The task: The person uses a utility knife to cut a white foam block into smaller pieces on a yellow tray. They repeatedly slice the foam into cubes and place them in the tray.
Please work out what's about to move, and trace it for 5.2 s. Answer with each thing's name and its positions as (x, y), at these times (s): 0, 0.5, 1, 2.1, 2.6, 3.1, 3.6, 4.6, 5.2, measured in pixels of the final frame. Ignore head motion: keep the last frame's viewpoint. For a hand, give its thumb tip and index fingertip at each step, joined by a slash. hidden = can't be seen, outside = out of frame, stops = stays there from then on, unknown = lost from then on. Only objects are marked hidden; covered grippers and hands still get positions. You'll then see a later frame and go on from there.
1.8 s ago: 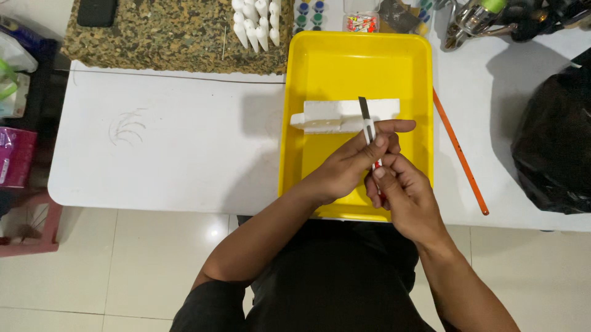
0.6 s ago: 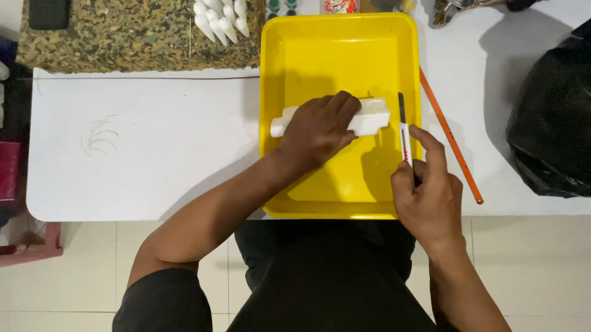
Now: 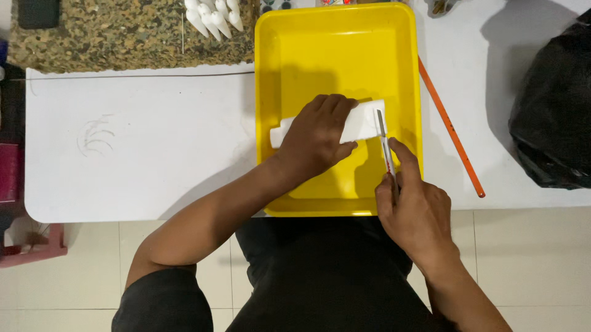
white and red utility knife: (387, 155) (378, 148) (372, 143) (371, 142) (373, 156) (377, 163) (381, 175) (378, 143) (376, 124)
long white foam block: (330, 125) (330, 125) (329, 125) (328, 125) (328, 124) (327, 124) (328, 122) (329, 97) (329, 91)
left hand: (356, 140)/(357, 104) (349, 143)/(351, 102) (349, 143)/(350, 102) (356, 141)/(355, 101) (353, 141)/(354, 99) (350, 142)/(353, 100) (351, 141)/(350, 99) (348, 98)/(346, 77) (343, 84)/(347, 66)
right hand: (389, 180)/(393, 141) (381, 173)/(384, 138) (374, 167)/(377, 134) (371, 163)/(373, 134) (375, 181)/(377, 151) (380, 188)/(380, 159) (384, 199)/(383, 167) (381, 170)/(383, 135) (377, 150)/(378, 115)

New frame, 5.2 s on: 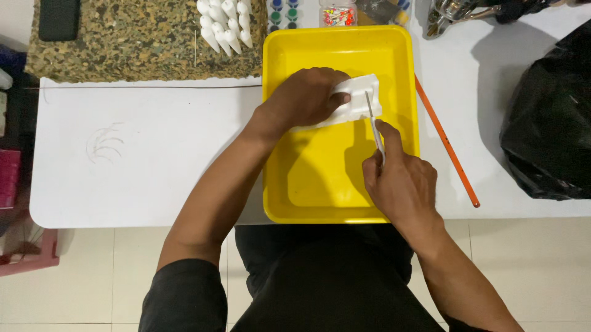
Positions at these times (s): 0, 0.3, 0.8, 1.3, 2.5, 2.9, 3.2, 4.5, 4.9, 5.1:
white and red utility knife: (377, 135) (376, 134) (372, 127) (372, 139) (372, 122) (369, 122) (367, 121) (365, 124) stops
left hand: (346, 97)/(349, 81) (346, 96)/(348, 81) (344, 95)/(346, 82) (343, 90)/(344, 82) (345, 114)/(345, 79) (342, 116)/(346, 82) (341, 116)/(345, 83) (345, 114)/(346, 80) stops
right hand: (378, 159)/(379, 126) (378, 157)/(378, 125) (373, 149)/(374, 119) (372, 160)/(373, 134) (373, 141)/(376, 107) (367, 141)/(371, 109) (366, 140)/(369, 108) (364, 144)/(365, 114) stops

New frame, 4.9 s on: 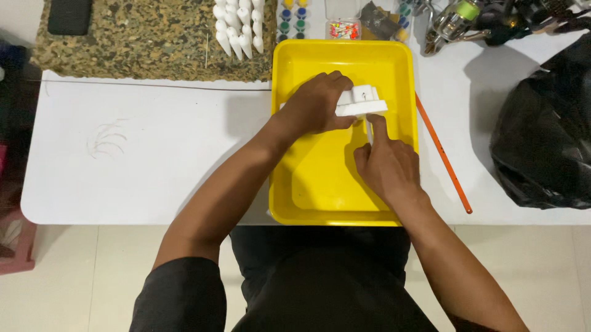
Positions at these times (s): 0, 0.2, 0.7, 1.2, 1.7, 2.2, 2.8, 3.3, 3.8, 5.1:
white and red utility knife: (369, 131) (369, 131) (387, 114) (380, 138) (380, 136) (374, 127) (374, 128) (374, 129) stops
long white foam block: (336, 104) (336, 105) (333, 104) (342, 102) (342, 102) (342, 103) (341, 101) (341, 102) (341, 102) (346, 97)
left hand: (352, 120)/(349, 88) (352, 121)/(350, 88) (353, 122)/(349, 88) (358, 106)/(335, 99) (356, 106)/(338, 99) (357, 107)/(344, 97) (358, 104)/(339, 98) (358, 104)/(343, 96) (358, 103)/(331, 94) (364, 92)/(345, 96)
right hand: (366, 144)/(370, 119) (369, 143)/(372, 120) (388, 124)/(392, 103) (376, 151)/(382, 120) (375, 147)/(379, 118) (372, 139)/(376, 110) (373, 142)/(376, 113) (373, 140)/(375, 112) (372, 142)/(374, 113) (376, 143)/(378, 111)

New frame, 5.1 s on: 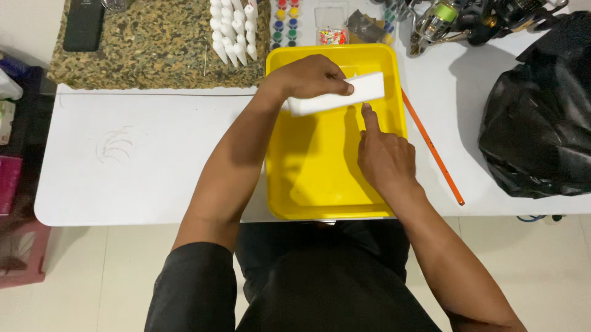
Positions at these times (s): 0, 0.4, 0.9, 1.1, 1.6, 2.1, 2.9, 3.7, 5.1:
white and red utility knife: (364, 125) (370, 127) (410, 126) (383, 129) (367, 146) (367, 146) (367, 146) (367, 146) (358, 128)
long white foam block: (335, 94) (332, 92) (325, 85) (329, 92) (330, 125) (330, 131) (318, 120) (318, 113) (327, 120)
small white foam piece: hidden hidden hidden hidden hidden hidden (392, 112) (367, 78) (367, 78)
left hand: (351, 88)/(335, 94) (348, 79)/(320, 87) (335, 79)/(335, 74) (340, 116)/(342, 76) (347, 149)/(351, 104) (351, 154)/(358, 109) (343, 145)/(348, 91) (326, 137)/(335, 87) (333, 123)/(333, 105)
right hand: (366, 137)/(367, 107) (368, 138)/(372, 107) (403, 137)/(415, 121) (380, 139)/(388, 127) (410, 104)/(396, 90) (377, 115)/(366, 108) (407, 94)/(382, 88) (368, 130)/(376, 121) (361, 149)/(361, 123)

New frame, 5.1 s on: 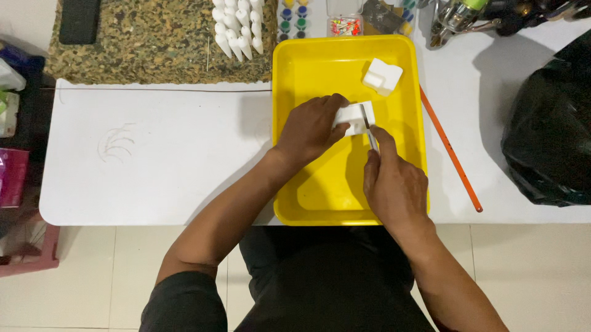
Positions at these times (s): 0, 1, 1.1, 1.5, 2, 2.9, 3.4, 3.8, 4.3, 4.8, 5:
white and red utility knife: (372, 140) (360, 135) (361, 137) (359, 137) (358, 138) (350, 132) (350, 137) (348, 133) (350, 140) (350, 137) (351, 142)
right hand: (373, 155)/(374, 127) (365, 146)/(364, 131) (367, 148)/(366, 133) (367, 147)/(364, 133) (367, 148)/(365, 133) (364, 144)/(361, 132) (365, 147)/(363, 136) (362, 143)/(360, 137) (367, 151)/(363, 142) (362, 146)/(359, 136) (368, 152)/(364, 143)

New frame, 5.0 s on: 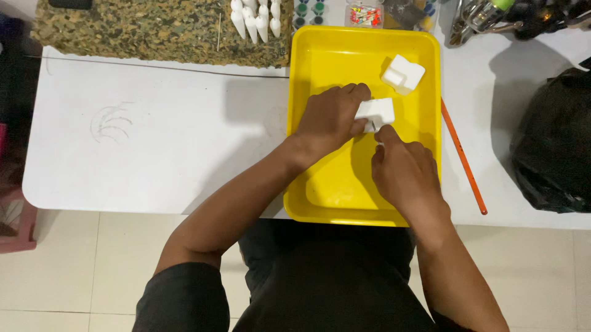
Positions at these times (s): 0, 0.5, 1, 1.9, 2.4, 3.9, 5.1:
white and red utility knife: (378, 140) (375, 139) (371, 148) (406, 148) (391, 152) (376, 138) (374, 144)
left hand: (360, 120)/(366, 100) (360, 122)/(365, 99) (359, 123)/(366, 100) (357, 112)/(363, 86) (339, 136)/(347, 106) (356, 128)/(355, 105) (355, 130)/(357, 107)
right hand: (385, 150)/(380, 140) (380, 149)/(376, 140) (376, 162)/(373, 153) (410, 163)/(411, 139) (391, 170)/(395, 150) (379, 149)/(375, 134) (377, 152)/(373, 139)

